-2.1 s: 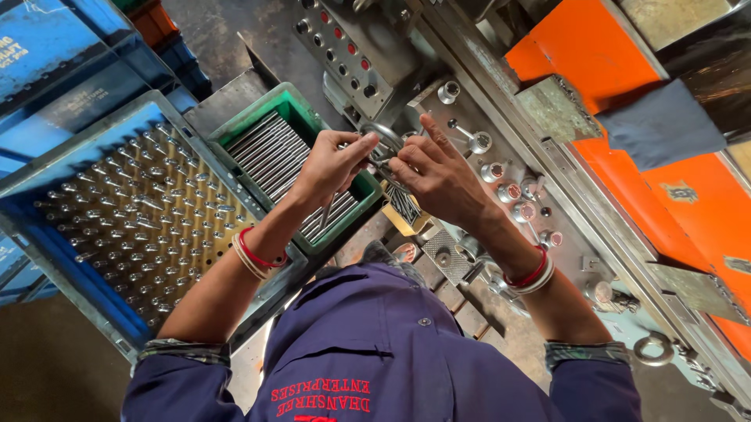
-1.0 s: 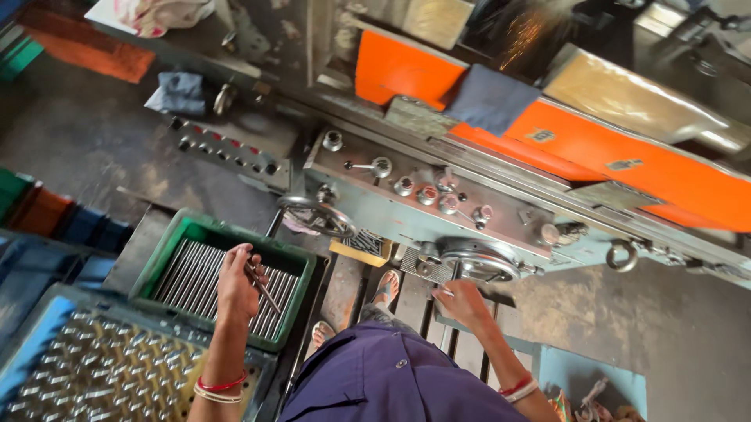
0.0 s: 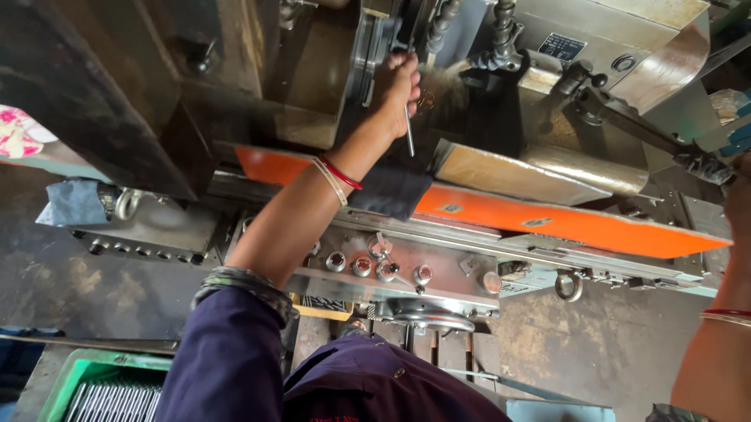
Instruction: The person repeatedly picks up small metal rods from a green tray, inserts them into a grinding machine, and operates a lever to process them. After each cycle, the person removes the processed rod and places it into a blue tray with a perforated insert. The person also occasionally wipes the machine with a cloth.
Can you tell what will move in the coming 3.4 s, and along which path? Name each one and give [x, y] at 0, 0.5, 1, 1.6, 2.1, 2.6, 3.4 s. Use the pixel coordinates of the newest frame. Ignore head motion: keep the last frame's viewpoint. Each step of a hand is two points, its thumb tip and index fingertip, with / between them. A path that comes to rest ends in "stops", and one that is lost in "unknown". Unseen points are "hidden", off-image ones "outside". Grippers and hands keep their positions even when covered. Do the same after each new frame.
steel rod: [408, 127] [409, 149] hidden hidden hidden hidden [448, 113]
left hand: [417, 54]/[416, 57] [433, 103]/[432, 100] [441, 111]/[440, 111] [441, 114]/[440, 113] [439, 114]/[438, 115] [447, 79]/[448, 81] [433, 51]/[438, 57]
right hand: [732, 155]/[714, 160] [727, 136]/[722, 142] [738, 134]/[720, 143] [722, 132]/[701, 136] [715, 128]/[694, 137] [739, 140]/[728, 136] [743, 164]/[750, 186]

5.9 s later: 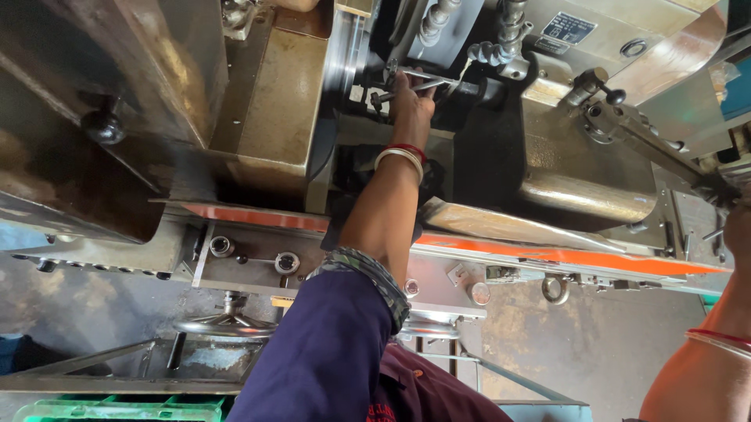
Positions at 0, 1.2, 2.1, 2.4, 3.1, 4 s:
steel rod: [411, 90] hidden [71, 397] [70, 398] outside hidden
left hand: [395, 64]/[400, 60] [379, 116]/[364, 102] [45, 378]/[61, 400] [36, 392]/[50, 411] outside outside

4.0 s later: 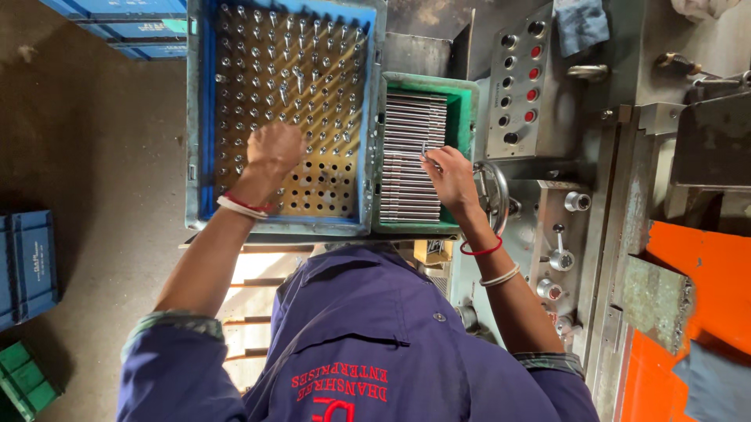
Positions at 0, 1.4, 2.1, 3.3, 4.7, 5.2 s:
steel rod: hidden [484, 207] [482, 227] [703, 266] hidden hidden
left hand: [300, 141]/[289, 149] [511, 202]/[492, 211] [517, 212]/[490, 227] outside outside outside
right hand: [423, 161]/[425, 156] [487, 257]/[486, 252] [481, 260]/[474, 286] outside unknown

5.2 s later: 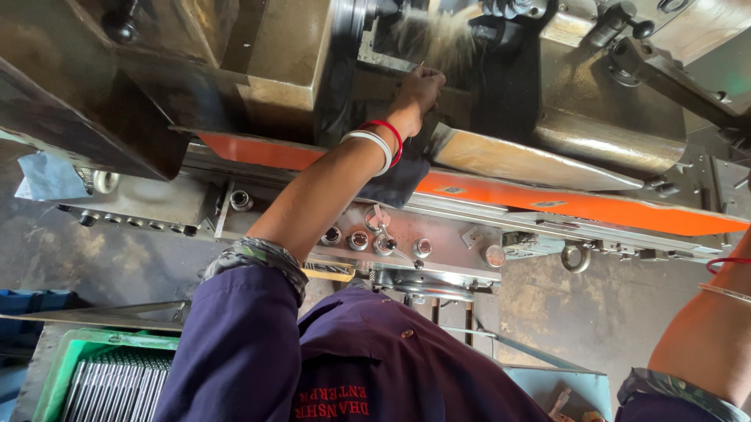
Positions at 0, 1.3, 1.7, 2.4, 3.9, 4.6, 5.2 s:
steel rod: hidden [457, 25] [451, 26] [445, 21] [426, 32] [452, 36] [116, 267]
steel rod: hidden [457, 73] [448, 76] [448, 73] [438, 21] hidden hidden
left hand: [447, 72]/[446, 71] outside outside outside/[440, 7] [408, 3]/[413, 3] [471, 10]/outside [117, 239]/[131, 241]

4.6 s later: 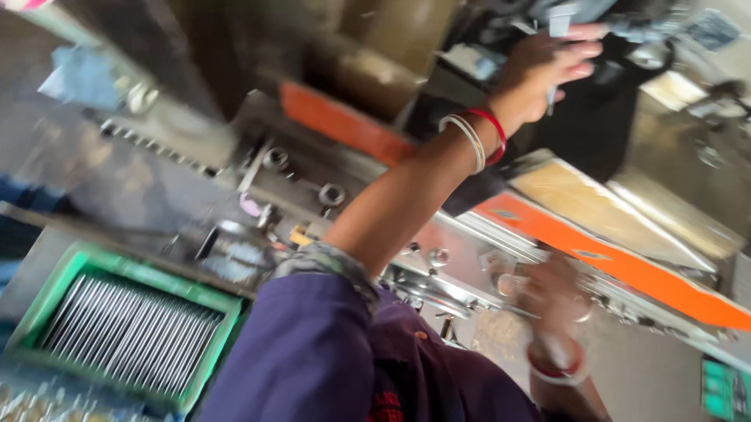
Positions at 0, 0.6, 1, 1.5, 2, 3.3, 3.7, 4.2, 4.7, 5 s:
steel rod: [555, 70] [147, 209] [115, 255] [88, 356] [74, 330] hidden hidden hidden hidden hidden
steel rod: hidden hidden hidden hidden hidden outside [66, 406] [48, 287] [153, 305] [161, 305]
thin metal pin: hidden hidden hidden hidden hidden [50, 40] outside [65, 162] [343, 192] [444, 202]
light blue cloth: [84, 76] [84, 76] [84, 76] [84, 76] [84, 76] [64, 72] outside [127, 249] [199, 346] [221, 322]
dark blue-grey cloth: [434, 176] [434, 176] [434, 176] [434, 176] [434, 176] [434, 176] [434, 176] [434, 176] [434, 176] [440, 192]
left hand: [587, 52]/[600, 38] [157, 182]/[168, 186] [102, 234]/[122, 253] [60, 282]/[79, 298] outside outside outside [68, 290]/[52, 282] [159, 288]/[165, 286] [163, 276]/[167, 286]
right hand: [521, 267]/[541, 257] [282, 210]/[277, 183] [137, 245]/[148, 265] [78, 296]/[100, 300] [100, 324]/[90, 321] [64, 57]/[64, 47] outside [122, 190]/[112, 178] [304, 205]/[305, 194] [428, 220]/[441, 210]

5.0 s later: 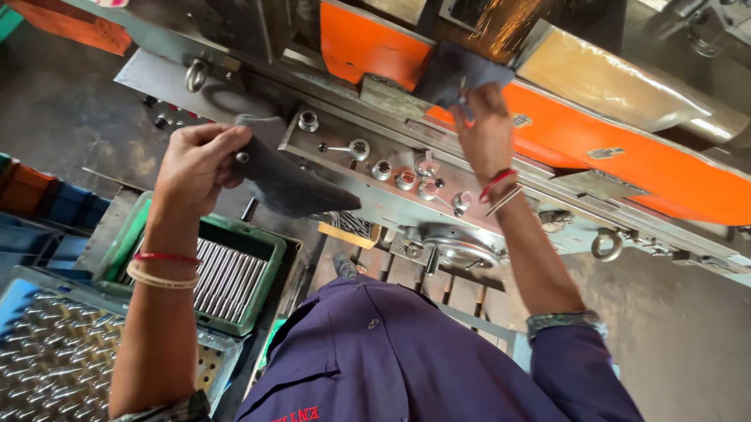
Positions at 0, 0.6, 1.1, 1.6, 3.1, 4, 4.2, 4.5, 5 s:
steel rod: [242, 158] [210, 190] [113, 231] [47, 283] hidden hidden hidden hidden [321, 98]
thin metal pin: [462, 88] [487, 45] hidden hidden hidden [513, 105] hidden hidden hidden
light blue cloth: [287, 176] [251, 189] [145, 213] [29, 252] outside [449, 62] [449, 73] [455, 78] [473, 68]
dark blue-grey cloth: [458, 76] [468, 77] [383, 23] [122, 28] [156, 56] stops
left hand: [244, 129]/[246, 142] [200, 164]/[209, 175] [90, 210]/[104, 219] [9, 263]/[32, 269] outside [398, 76]/[386, 91] [410, 58]/[403, 68] [427, 38]/[416, 45] [314, 90]/[320, 110]
right hand: [450, 110]/[460, 94] [478, 66]/[490, 51] [400, 14]/outside [119, 22]/[138, 30] [482, 95]/[478, 43] [503, 110]/[502, 110] [487, 103]/[492, 102] [506, 79]/[510, 85] [419, 88]/[425, 80]

